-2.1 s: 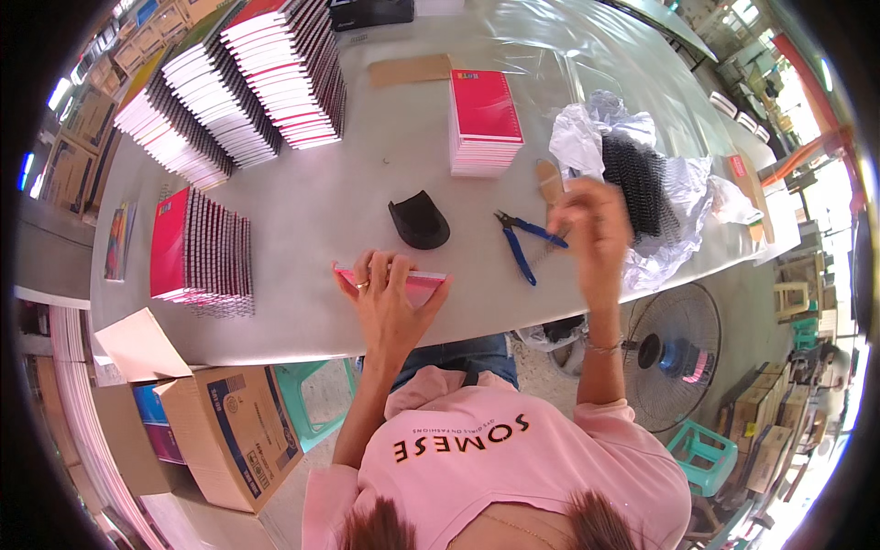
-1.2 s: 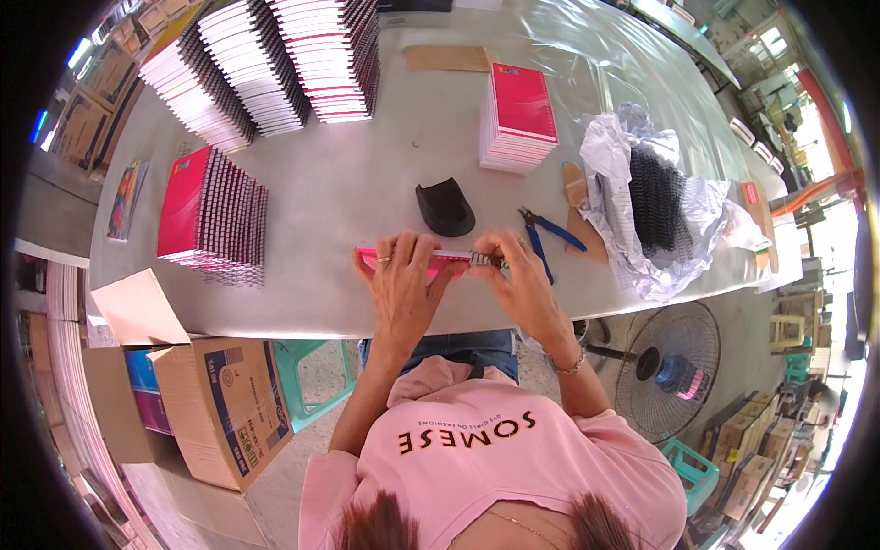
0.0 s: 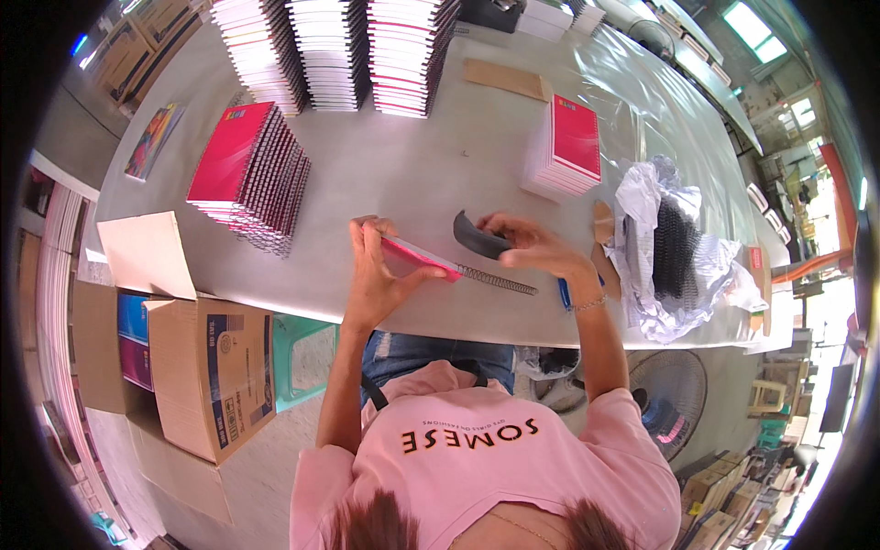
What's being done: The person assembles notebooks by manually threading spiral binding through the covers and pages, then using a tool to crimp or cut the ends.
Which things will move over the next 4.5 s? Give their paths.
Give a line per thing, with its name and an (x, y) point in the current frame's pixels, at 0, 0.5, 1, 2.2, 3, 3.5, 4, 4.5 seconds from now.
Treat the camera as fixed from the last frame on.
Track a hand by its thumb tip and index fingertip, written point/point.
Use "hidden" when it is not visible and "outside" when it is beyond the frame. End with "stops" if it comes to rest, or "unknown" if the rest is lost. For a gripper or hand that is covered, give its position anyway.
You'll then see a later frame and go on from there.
red notebook: (418, 258) (410, 258) (417, 252) (436, 273) (432, 272) (437, 273) stops
black spiral coil: (494, 279) (477, 292) (468, 277) (477, 308) (467, 309) (476, 308) (463, 273) (460, 290)
curved black rubber tool: (480, 238) (482, 232) (513, 253) (492, 281) (475, 276) (480, 273) (490, 245) (475, 264)
left hand: (441, 273)/(392, 229) (434, 274)/(388, 230) (429, 260)/(402, 210) (441, 288)/(422, 248) (445, 288)/(421, 227) (442, 289)/(424, 233) (437, 277)/(425, 235) (429, 268)/(426, 246)
right hand: (491, 270)/(484, 245) (478, 269)/(487, 244) (529, 275)/(495, 264) (499, 324)/(493, 292) (482, 307)/(482, 279) (481, 304)/(483, 276) (483, 287)/(482, 262) (485, 305)/(477, 275)

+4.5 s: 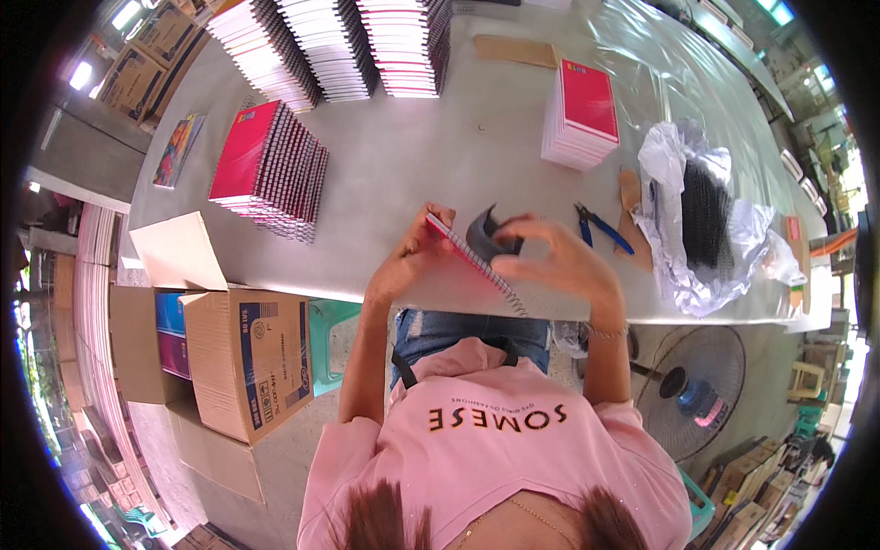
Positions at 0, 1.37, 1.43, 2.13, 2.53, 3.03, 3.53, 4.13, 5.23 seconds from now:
red notebook: (465, 252) (462, 258) (465, 259) (471, 256) (472, 254) (487, 248) (490, 245) (492, 240) (234, 151)
black spiral coil: (483, 267) (475, 266) (485, 267) (494, 262) (490, 256) (497, 237) (501, 233) (492, 223) hidden
curved black rubber tool: (490, 238) (475, 226) (479, 219) (471, 222) (479, 203) (496, 179) stops
blue-handled cutting pliers: (597, 227) (597, 227) (597, 227) (597, 227) (597, 227) (595, 239) (489, 282) (472, 289) (596, 246)
left hand: (450, 247)/(445, 224) (444, 242)/(451, 211) (444, 242)/(451, 209) (448, 239)/(441, 189) (450, 237)/(438, 188) (459, 251)/(455, 237) (458, 246)/(458, 236) (447, 259)/(452, 239) (202, 168)/(199, 174)
right hand: (503, 280)/(497, 250) (482, 254)/(481, 228) (479, 246)/(485, 217) (475, 245)/(477, 224) (470, 235)/(477, 205) (581, 252)/(599, 221) (488, 300)/(495, 257) (470, 307)/(469, 268) (599, 240)/(600, 229)

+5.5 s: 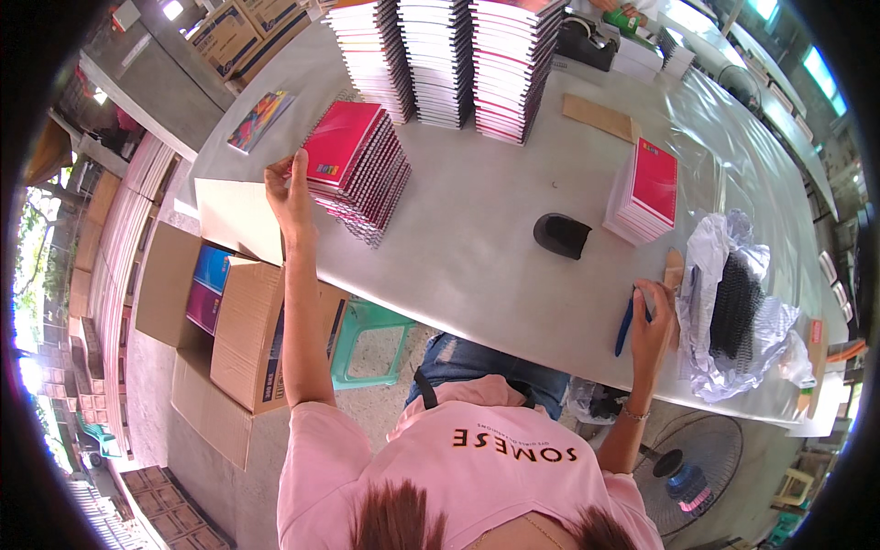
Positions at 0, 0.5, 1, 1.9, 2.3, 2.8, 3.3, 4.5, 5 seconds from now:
red notebook: (655, 180) (655, 180) (651, 176) (527, 267) (507, 277) stops
black spiral coil: hidden hidden hidden hidden hidden hidden (754, 353) (589, 306) (585, 304)
left hand: (300, 152)/(297, 158) (296, 157)/(289, 161) (341, 173)/(321, 160) (522, 263)/(533, 257) (513, 283)/(515, 267) (540, 299)/(523, 279) (540, 298)/(521, 279) (545, 297)/(531, 278) (546, 298)/(530, 276)
right hand: (641, 291)/(645, 283) (677, 195)/(685, 189) (661, 186)/(658, 185) (739, 329)/(751, 327) (730, 338)/(744, 331) (727, 341)/(741, 334) (758, 339)/(764, 334) (566, 306)/(569, 287) (562, 302)/(565, 287)

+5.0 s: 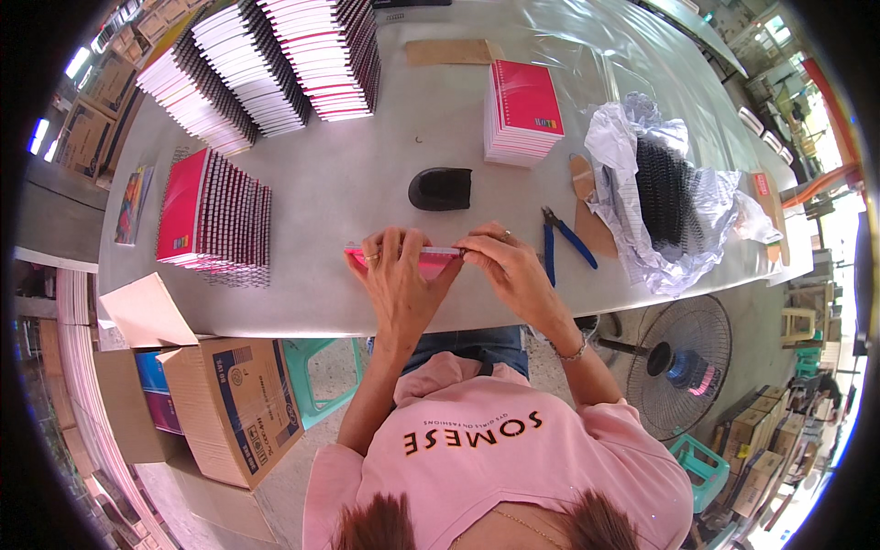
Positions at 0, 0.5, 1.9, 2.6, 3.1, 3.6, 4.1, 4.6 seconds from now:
black spiral coil: (492, 253) (495, 237) (484, 289) (484, 283) (457, 284) (463, 285) (463, 289) (450, 282)
curved black rubber tool: (440, 188) (440, 188) (447, 216) (468, 261) (450, 241) (451, 245) (444, 258) (432, 276)
left hand: (452, 260)/(424, 246) (427, 254)/(405, 230) (413, 279)/(368, 246) (423, 275)/(372, 239) (419, 275)/(368, 236) (426, 279)/(361, 218) (426, 279)/(372, 220) (424, 280)/(380, 225)
right hand: (467, 261)/(463, 244) (457, 244)/(464, 237) (462, 252)/(458, 214) (508, 286)/(467, 266) (463, 278)/(451, 252) (456, 278)/(449, 253) (465, 290)/(448, 269) (460, 314)/(431, 281)

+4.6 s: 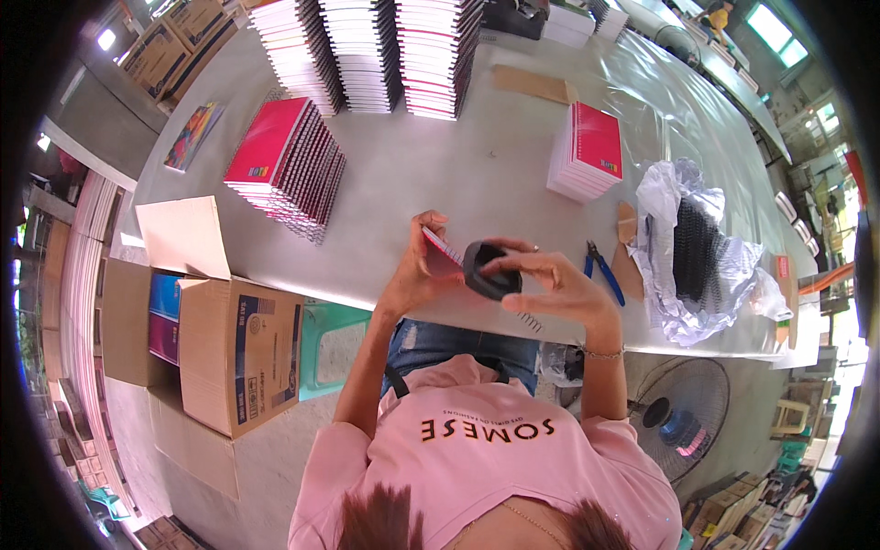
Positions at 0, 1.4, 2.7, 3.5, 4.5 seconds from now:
red notebook: (452, 257) (493, 257) (502, 254) (244, 102) (267, 150)
black spiral coil: (492, 287) (503, 247) (504, 241) hidden hidden
curved black rubber tool: (491, 269) (520, 224) stops
blue-handled cutting pliers: (600, 269) (604, 278) (483, 313) (594, 262) (592, 263)
left hand: (469, 280)/(442, 219) (461, 251)/(458, 238) (454, 262)/(464, 244) (214, 69)/(233, 52) (281, 122)/(283, 94)
right hand: (507, 309)/(486, 276) (587, 291)/(610, 267) (496, 301)/(476, 286) (586, 268)/(595, 245) (586, 268)/(596, 247)

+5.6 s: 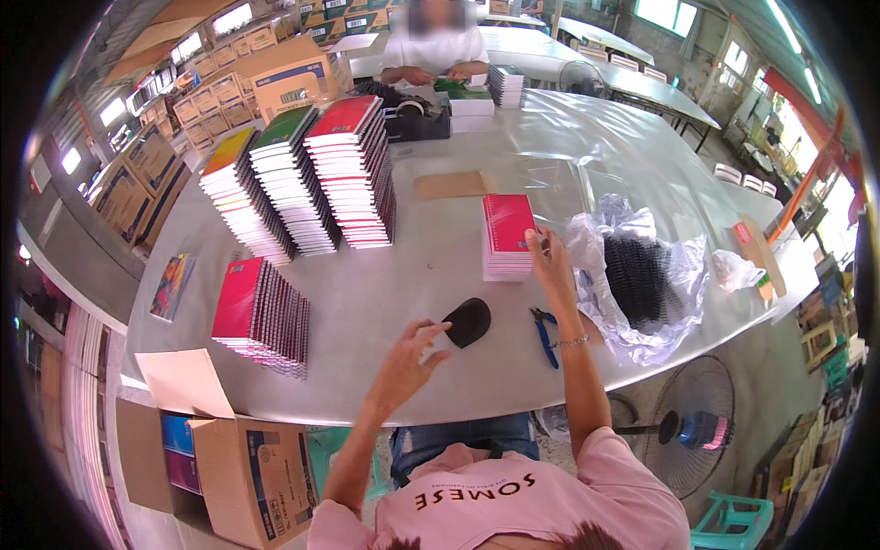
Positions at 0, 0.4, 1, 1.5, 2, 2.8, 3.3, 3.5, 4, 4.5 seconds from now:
red notebook: (510, 223) (525, 214) (467, 321) (426, 356) (427, 361) (426, 361) (428, 360) (428, 359) (428, 355) (428, 350)
black spiral coil: hidden hidden hidden hidden hidden hidden (656, 282) (584, 305) (490, 346) (490, 344)
left hand: (442, 356)/(444, 322) (470, 346)/(468, 314) (439, 331)/(439, 316) (446, 363)/(435, 347) (468, 356)/(439, 347) (464, 355)/(442, 350) (465, 355)/(445, 349) (465, 356)/(449, 349) (465, 355)/(453, 345) (458, 355)/(455, 340)
right hand: (527, 234)/(534, 232) (534, 231)/(540, 229) (547, 320)/(554, 302) (646, 297)/(653, 285) (652, 305)/(660, 291) (668, 305)/(674, 295) (654, 284)/(651, 272) (584, 302)/(579, 291) (484, 352)/(481, 340) (485, 350)/(481, 336)

